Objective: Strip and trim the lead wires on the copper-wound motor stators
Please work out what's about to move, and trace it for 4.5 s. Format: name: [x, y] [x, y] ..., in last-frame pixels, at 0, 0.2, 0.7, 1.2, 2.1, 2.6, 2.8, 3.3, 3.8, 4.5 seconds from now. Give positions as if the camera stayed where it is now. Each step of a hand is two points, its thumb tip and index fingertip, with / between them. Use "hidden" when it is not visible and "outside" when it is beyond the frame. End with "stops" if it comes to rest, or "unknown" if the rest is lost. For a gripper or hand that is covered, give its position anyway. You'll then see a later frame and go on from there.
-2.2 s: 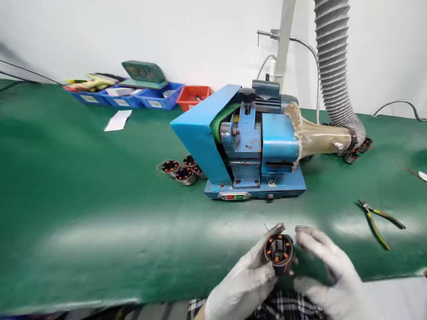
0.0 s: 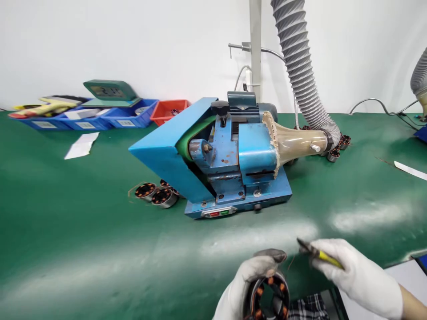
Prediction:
yellow-handled cutting pliers: [320, 254] [317, 279] [317, 283] [315, 280] [330, 221] [300, 265] [301, 269] [327, 224] [333, 227] [333, 227]
copper-wound motor stator: [268, 298] [260, 309] [259, 315] [266, 295] [268, 308] [256, 312] [255, 315] [261, 309] [285, 280] [298, 280]
left hand: [265, 276]/[273, 270] [263, 285]/[268, 284] [273, 280]/[275, 293] [260, 276]/[261, 251] [255, 262]/[256, 280] outside/[268, 273] [265, 279]/[267, 281] [269, 270]/[277, 272] [275, 244]/[284, 239] [262, 249]/[258, 249]
right hand: [316, 256]/[305, 247] [314, 291]/[286, 273] [309, 296]/[302, 306] [287, 311]/[291, 301] [314, 229]/[310, 230] [293, 273]/[276, 245] [292, 282]/[277, 258] [323, 227]/[321, 225] [275, 298]/[281, 251] [284, 288]/[300, 256]

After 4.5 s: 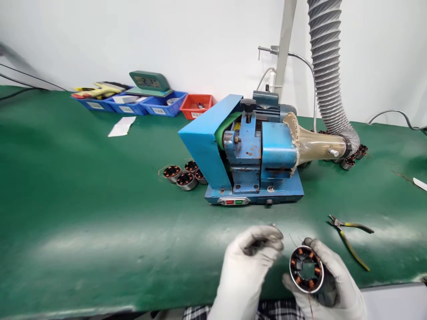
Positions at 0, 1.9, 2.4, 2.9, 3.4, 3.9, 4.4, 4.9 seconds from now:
copper-wound motor stator: [186, 181] [186, 181] [186, 181] [202, 210] [254, 247] [257, 250] [257, 254] [265, 250]
right hand: [293, 275]/[311, 248] [331, 161]/[343, 159] unknown

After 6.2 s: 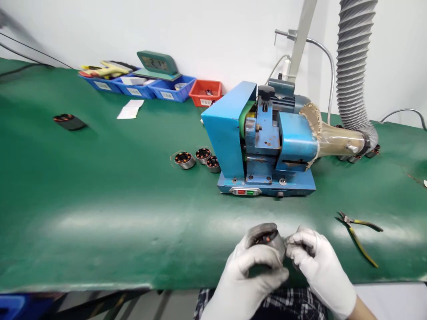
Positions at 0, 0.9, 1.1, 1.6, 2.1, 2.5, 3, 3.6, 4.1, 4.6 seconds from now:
yellow-handled cutting pliers: [354, 229] [354, 229] [354, 229] [354, 229] [354, 229] [360, 233] [307, 261] [314, 255] [398, 177] [362, 218]
copper-wound motor stator: [270, 246] [276, 255] [282, 265] [276, 245] [273, 246] [282, 243] hidden hidden [263, 237] [278, 241]
left hand: [276, 270]/[279, 259] [286, 275]/[288, 260] [272, 262]/[288, 247] [271, 249]/[281, 232] [280, 259]/[278, 231] [285, 242]/[289, 247] [286, 252]/[290, 256] [278, 240]/[282, 241] [268, 251]/[269, 227] [295, 259]/[287, 228]
right hand: [292, 248]/[286, 256] [298, 253]/[292, 258] [296, 247]/[294, 257] [284, 233]/[282, 247] [350, 224]/[353, 213] [352, 240]/[357, 228] [305, 282]/[298, 284] [309, 261]/[304, 269] [401, 161]/[390, 163] [366, 227]/[354, 205]

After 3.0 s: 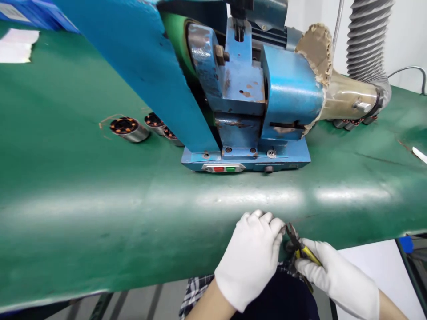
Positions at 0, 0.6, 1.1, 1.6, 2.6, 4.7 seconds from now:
yellow-handled cutting pliers: [302, 250] [313, 248] [394, 147] [353, 189] [394, 216] hidden
copper-wound motor stator: hidden hidden [248, 218] [265, 230] [279, 248] [294, 262]
left hand: [276, 233]/[280, 236] [267, 222]/[271, 221] [256, 231]/[256, 206] [288, 251]/[277, 211] [280, 277]/[291, 216] [298, 258]/[297, 222]
right hand: [296, 261]/[289, 261] [302, 243]/[296, 249] [401, 129]/[388, 131] [354, 197]/[345, 176] [287, 230]/[285, 226] [346, 183]/[339, 177]

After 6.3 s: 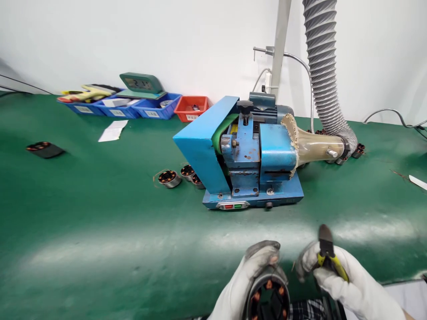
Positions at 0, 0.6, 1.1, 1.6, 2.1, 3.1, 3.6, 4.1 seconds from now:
yellow-handled cutting pliers: [327, 254] [347, 234] [306, 257] [315, 249] [313, 236] [305, 266] [331, 235] [342, 237]
copper-wound motor stator: [268, 300] [262, 274] [268, 271] [267, 280] [265, 292] [263, 303] [266, 294] [292, 269]
left hand: [269, 271]/[275, 253] [270, 260]/[274, 251] [278, 266]/[281, 257] unknown
right hand: [316, 272]/[305, 272] [324, 259]/[317, 250] [285, 265]/[282, 268] [283, 268]/[282, 266] [296, 241]/[288, 232] [294, 275]/[296, 282] [329, 238]/[326, 228] [280, 286]/[290, 245]

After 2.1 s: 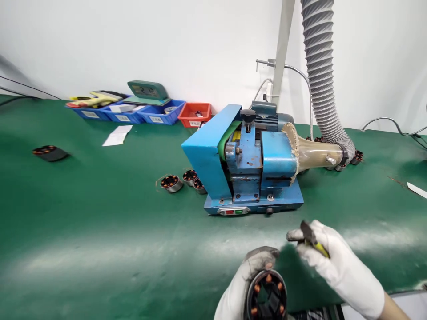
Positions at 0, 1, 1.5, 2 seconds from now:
yellow-handled cutting pliers: [314, 241] [306, 271] [331, 241] [341, 242]
copper-wound motor stator: [266, 297] [264, 308] [267, 299] [293, 275]
left hand: [267, 258]/[274, 258] [274, 276]/[272, 288] [279, 256]/[283, 260] [302, 283]/[293, 245]
right hand: [297, 247]/[289, 237] [294, 281]/[296, 288] [329, 245]/[326, 235] [280, 293]/[291, 251]

